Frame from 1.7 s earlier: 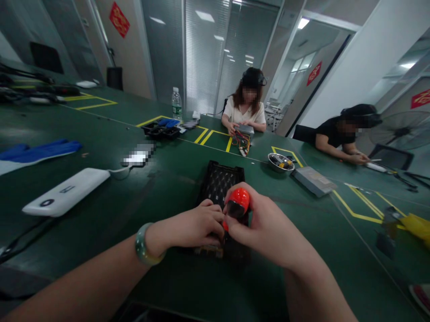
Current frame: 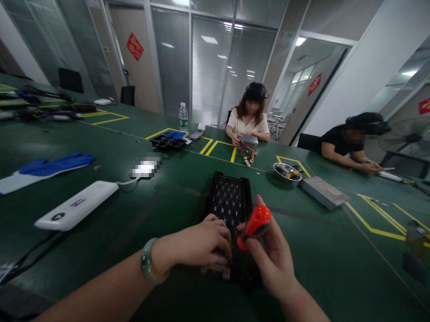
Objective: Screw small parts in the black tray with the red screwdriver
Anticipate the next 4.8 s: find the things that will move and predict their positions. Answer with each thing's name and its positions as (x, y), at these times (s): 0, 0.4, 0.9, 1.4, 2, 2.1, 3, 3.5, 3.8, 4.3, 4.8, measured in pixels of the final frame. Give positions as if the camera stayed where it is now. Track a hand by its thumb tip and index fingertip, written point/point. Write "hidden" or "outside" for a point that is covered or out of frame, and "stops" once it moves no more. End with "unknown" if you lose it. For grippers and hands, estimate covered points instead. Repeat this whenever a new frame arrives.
red and black screwdriver: (251, 230) (256, 231) (259, 231) (257, 229) (257, 227) (267, 230) (269, 224) (279, 221) (281, 222) (273, 227) (263, 226)
left hand: (228, 267)/(229, 264) (230, 262)/(230, 260) (223, 225)/(223, 224) (224, 262)/(228, 262) (224, 261)/(226, 262) (225, 261)/(225, 264) (228, 256)/(231, 257) (233, 271)/(234, 259) (233, 256)/(239, 259) (232, 252)/(233, 253) (235, 264)/(235, 267)
right hand: (249, 238)/(254, 205) (247, 238)/(251, 213) (253, 239)/(266, 204) (247, 237)/(271, 200) (251, 235)/(263, 201) (262, 235)/(276, 203) (264, 224)/(273, 201) (280, 217)/(286, 200) (283, 218)/(290, 201) (267, 231)/(277, 207) (256, 231)/(265, 207)

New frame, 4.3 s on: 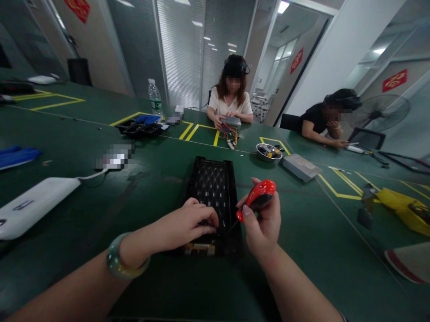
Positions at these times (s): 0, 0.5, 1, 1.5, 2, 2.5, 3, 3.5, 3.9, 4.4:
red and black screwdriver: (251, 202) (243, 202) (247, 202) (255, 210) (255, 211) (252, 207) (248, 216) (244, 210) (239, 203) (242, 201)
left hand: (214, 231)/(216, 231) (218, 241)/(219, 243) (220, 241)/(218, 241) (219, 239)/(219, 240) (217, 248)/(219, 244) stops
right hand: (245, 206)/(255, 183) (235, 208)/(244, 184) (241, 207)/(250, 183) (249, 213)/(259, 188) (248, 214)/(259, 188) (245, 212)/(254, 185) (238, 226)/(248, 187) (231, 222)/(241, 195) (240, 210)/(241, 183) (233, 210)/(238, 183)

